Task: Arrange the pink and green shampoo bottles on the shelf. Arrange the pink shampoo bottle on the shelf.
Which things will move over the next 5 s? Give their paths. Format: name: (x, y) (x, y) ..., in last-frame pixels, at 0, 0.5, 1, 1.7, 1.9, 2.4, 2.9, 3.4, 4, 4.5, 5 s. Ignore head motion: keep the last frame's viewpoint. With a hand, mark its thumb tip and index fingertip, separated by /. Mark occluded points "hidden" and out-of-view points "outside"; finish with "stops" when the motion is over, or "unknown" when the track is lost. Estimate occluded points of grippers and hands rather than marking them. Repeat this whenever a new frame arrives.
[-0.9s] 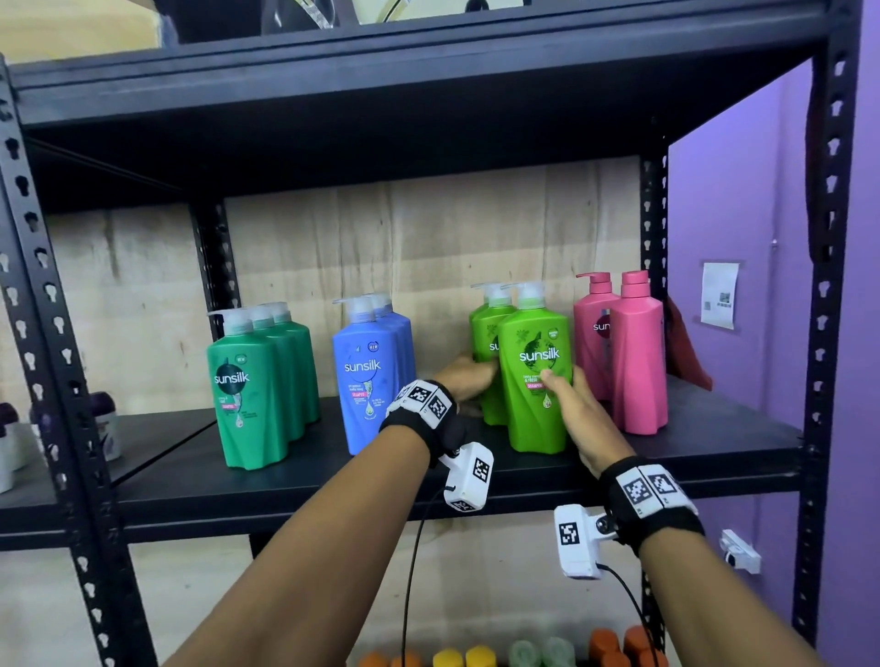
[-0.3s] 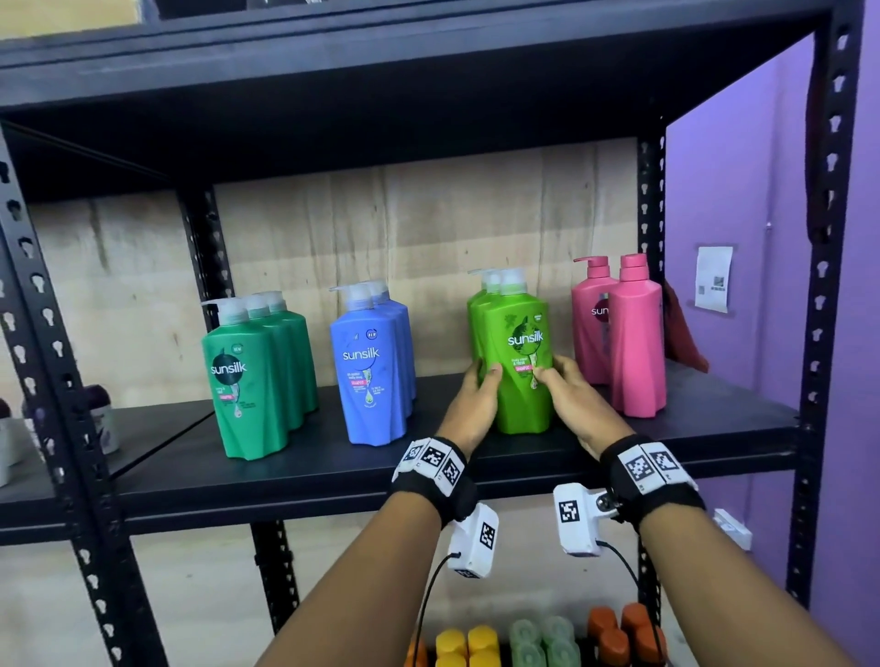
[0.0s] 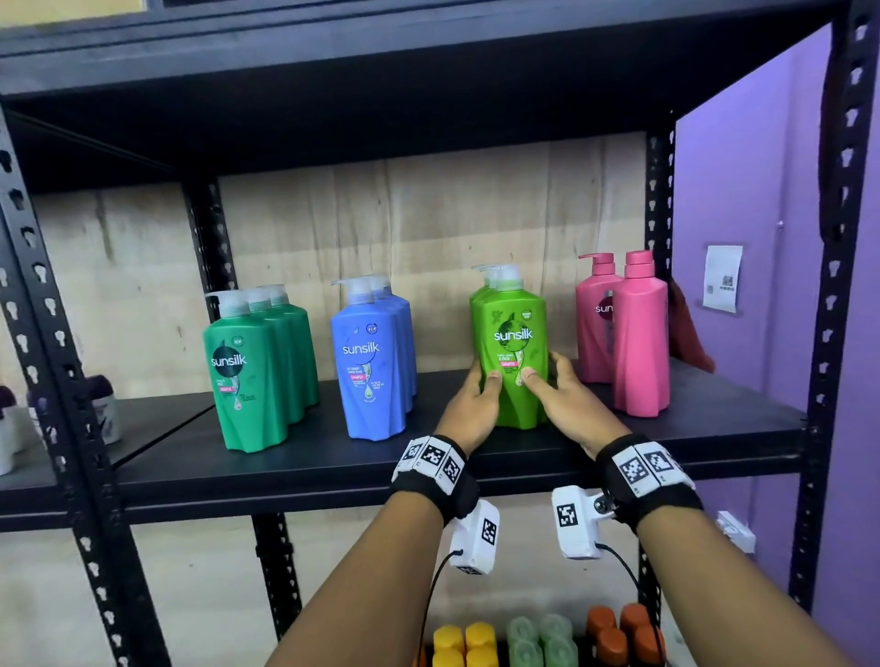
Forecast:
lime green shampoo bottle: (513, 352) (514, 352) (514, 353) (534, 346) stops
pink shampoo bottle: (641, 340) (641, 340) (641, 340) (641, 340) (641, 340) (649, 338) (720, 336) stops
pink shampoo bottle: (595, 323) (595, 323) (595, 323) (595, 323) (595, 323) (595, 323) (622, 324) (606, 324) (609, 325) (626, 331) (630, 331)
left hand: (498, 369)/(493, 346) (498, 372)/(488, 352) (497, 387)/(488, 378) (587, 362)/(572, 378) (610, 364)/(587, 377) (612, 362)/(586, 373) (638, 307)/(602, 298) (631, 303)/(574, 289) (630, 300)/(584, 284) (652, 304)/(596, 286) (646, 309)/(590, 278)
right hand: (521, 369)/(536, 347) (531, 373)/(528, 335) (532, 379)/(543, 354) (641, 356)/(637, 360) (661, 338)/(681, 306) (623, 344)/(673, 296) (692, 355)/(757, 302) (699, 364)/(759, 315) (698, 364)/(759, 320) stops

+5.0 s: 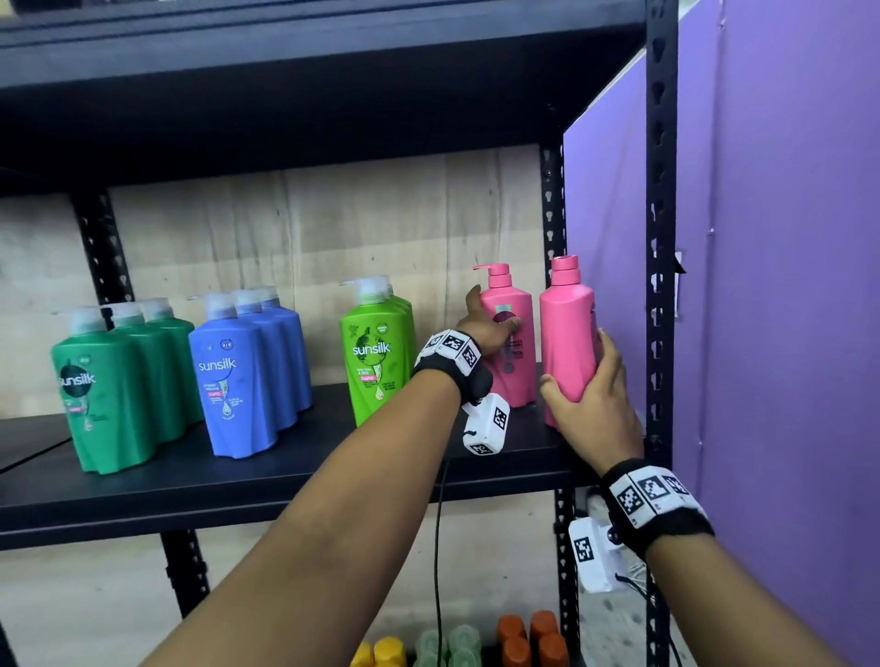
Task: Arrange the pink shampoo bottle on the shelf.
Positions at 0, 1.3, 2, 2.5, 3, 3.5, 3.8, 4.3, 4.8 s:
pink shampoo bottle: (568, 344) (517, 351) stops
pink shampoo bottle: (509, 341) (480, 335) hidden hidden hidden hidden hidden hidden hidden
left hand: (518, 320)/(473, 289) (511, 387)/(496, 360) (514, 399)/(474, 355) (519, 395)/(495, 385) (507, 401)/(493, 389) (507, 400)/(490, 388) (506, 401)/(487, 388) (507, 401)/(485, 385) (495, 394)/(485, 384)
right hand: (546, 381)/(603, 333) (533, 367)/(536, 343) (531, 367)/(526, 334) (530, 275)/(523, 264) (498, 261)/(488, 267) (497, 260)/(482, 267) (500, 262)/(488, 262) (497, 261)/(485, 265) (516, 284)/(522, 260)

